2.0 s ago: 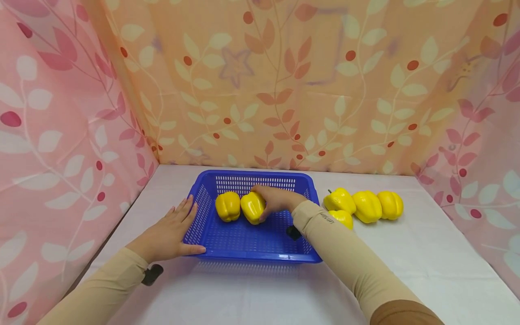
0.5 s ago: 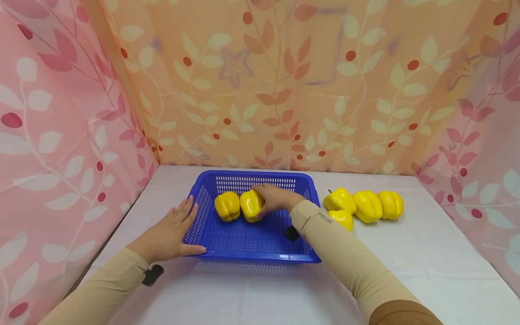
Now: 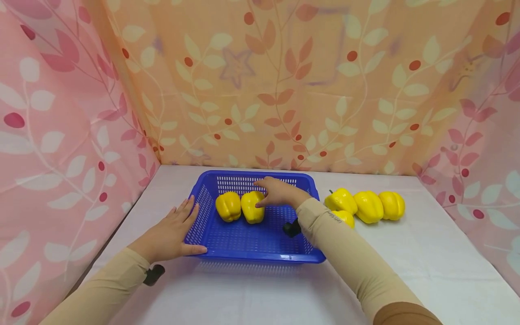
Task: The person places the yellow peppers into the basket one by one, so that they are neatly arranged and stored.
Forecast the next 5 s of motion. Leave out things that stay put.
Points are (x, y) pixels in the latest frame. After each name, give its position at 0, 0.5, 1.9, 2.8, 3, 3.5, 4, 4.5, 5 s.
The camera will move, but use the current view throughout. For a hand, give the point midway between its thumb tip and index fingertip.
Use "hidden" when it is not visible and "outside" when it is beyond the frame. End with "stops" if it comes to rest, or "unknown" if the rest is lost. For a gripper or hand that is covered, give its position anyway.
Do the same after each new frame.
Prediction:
right hand: (252, 196) (256, 196) (301, 182) (331, 187) (337, 191) (343, 201) (345, 215) (344, 222) (343, 226)

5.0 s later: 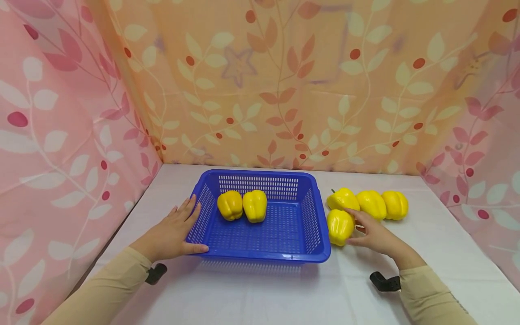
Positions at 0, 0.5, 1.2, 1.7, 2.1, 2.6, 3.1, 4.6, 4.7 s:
yellow bell pepper: (340, 227) (338, 226) (338, 226) (339, 223) (342, 219) (347, 210) (350, 198) (320, 182) (317, 183)
right hand: (345, 226) (338, 226) (337, 225) (340, 223) (345, 218) (350, 209) (351, 197) (322, 182) (319, 181)

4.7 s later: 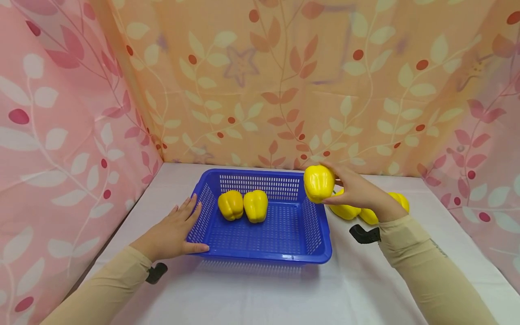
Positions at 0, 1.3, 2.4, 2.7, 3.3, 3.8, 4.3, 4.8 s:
yellow bell pepper: (318, 183) (281, 187) (278, 198) (279, 200) (281, 204) stops
right hand: (321, 182) (281, 185) (278, 197) (279, 199) (281, 204) stops

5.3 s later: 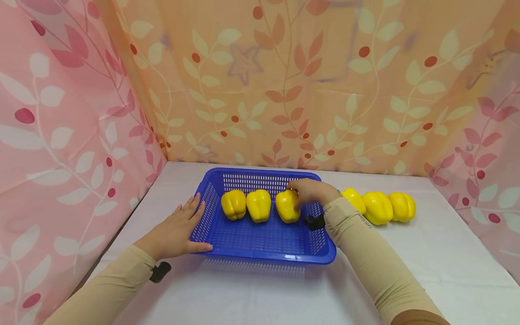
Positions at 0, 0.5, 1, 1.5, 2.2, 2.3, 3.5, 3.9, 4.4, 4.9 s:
right hand: (289, 200) (291, 194) (295, 188) (313, 183) (352, 177) (360, 177) (397, 191) (402, 197) (403, 202) (404, 206)

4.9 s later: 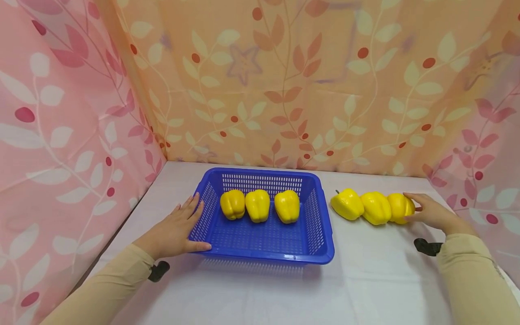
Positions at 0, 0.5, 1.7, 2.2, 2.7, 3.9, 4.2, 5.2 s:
yellow bell pepper: (401, 209) (401, 208) (404, 209) (407, 210) (407, 200) (370, 175) (358, 172) (321, 174)
right hand: (403, 207) (402, 208) (407, 209) (414, 210) (413, 201) (376, 175) (361, 172) (323, 173)

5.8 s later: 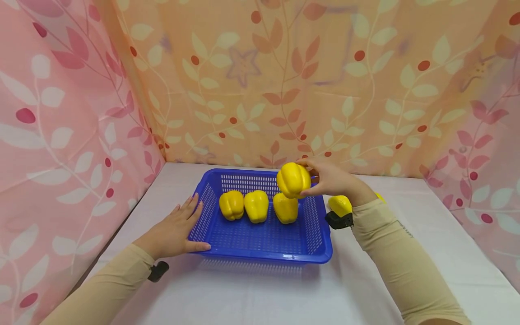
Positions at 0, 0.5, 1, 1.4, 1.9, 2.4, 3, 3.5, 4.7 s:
yellow bell pepper: (293, 181) (271, 192) (253, 203) (245, 211) (241, 221) (242, 228) (244, 232) (244, 236) (230, 236)
right hand: (296, 179) (273, 191) (255, 200) (246, 209) (241, 219) (240, 227) (242, 232) stops

